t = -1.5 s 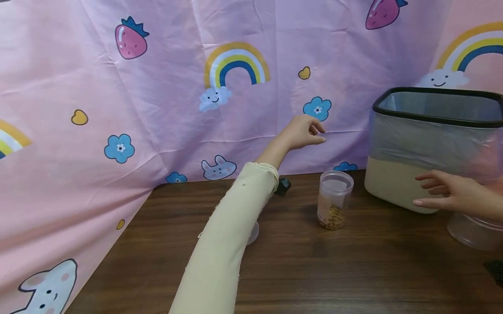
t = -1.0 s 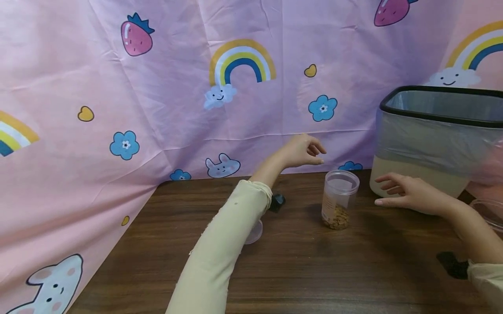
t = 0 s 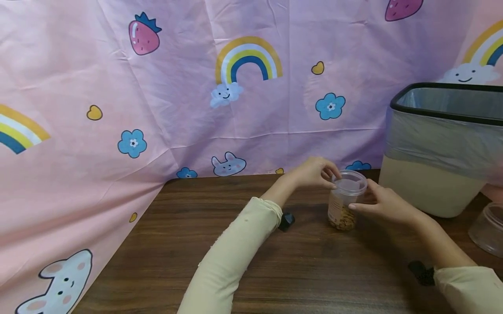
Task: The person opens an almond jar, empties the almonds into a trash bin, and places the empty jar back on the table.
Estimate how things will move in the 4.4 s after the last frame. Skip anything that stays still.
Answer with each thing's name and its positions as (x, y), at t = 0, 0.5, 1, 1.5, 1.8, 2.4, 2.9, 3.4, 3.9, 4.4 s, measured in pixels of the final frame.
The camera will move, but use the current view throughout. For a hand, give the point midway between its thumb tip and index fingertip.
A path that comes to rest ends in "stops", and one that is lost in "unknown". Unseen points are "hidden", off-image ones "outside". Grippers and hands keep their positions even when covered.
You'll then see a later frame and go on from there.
clear plastic almond jar: (345, 202) (347, 201) (352, 193) (353, 191) (352, 188) stops
clear round jar lid: (349, 181) (349, 180) (343, 178) (338, 179) (335, 178) (327, 176) (325, 177) stops
left hand: (330, 184) (330, 184) (331, 179) (332, 179) (330, 179) (327, 178) (324, 175) (322, 176) (322, 178) (318, 176)
right hand: (345, 193) (344, 189) (345, 191) (338, 184) (337, 183) stops

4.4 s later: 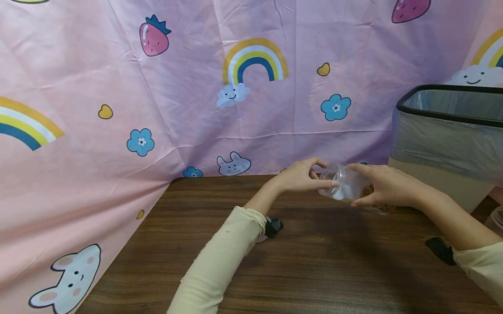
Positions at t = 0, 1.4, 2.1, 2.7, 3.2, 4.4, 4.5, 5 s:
clear round jar lid: (329, 180) (328, 178) (327, 177) (327, 180) (327, 182) (309, 190) (307, 192) (304, 209)
left hand: (323, 176) (322, 173) (327, 180) (323, 174) (327, 185) (306, 190) (305, 193) (300, 206)

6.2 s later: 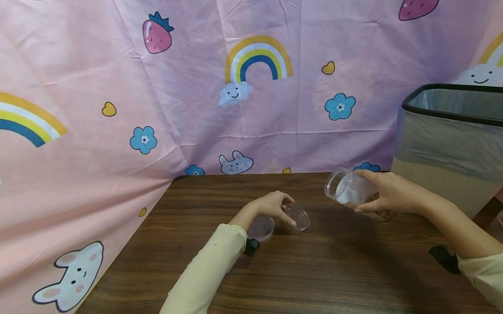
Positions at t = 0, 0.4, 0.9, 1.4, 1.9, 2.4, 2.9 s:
clear plastic almond jar: (360, 194) (361, 194) (361, 195) (362, 194) (374, 186) (398, 170) (432, 151)
left hand: (287, 212) (281, 218) (277, 222) (277, 221) (281, 212) (301, 193) (332, 172)
right hand: (345, 191) (346, 191) (346, 192) (347, 191) (358, 182) (380, 163) (411, 143)

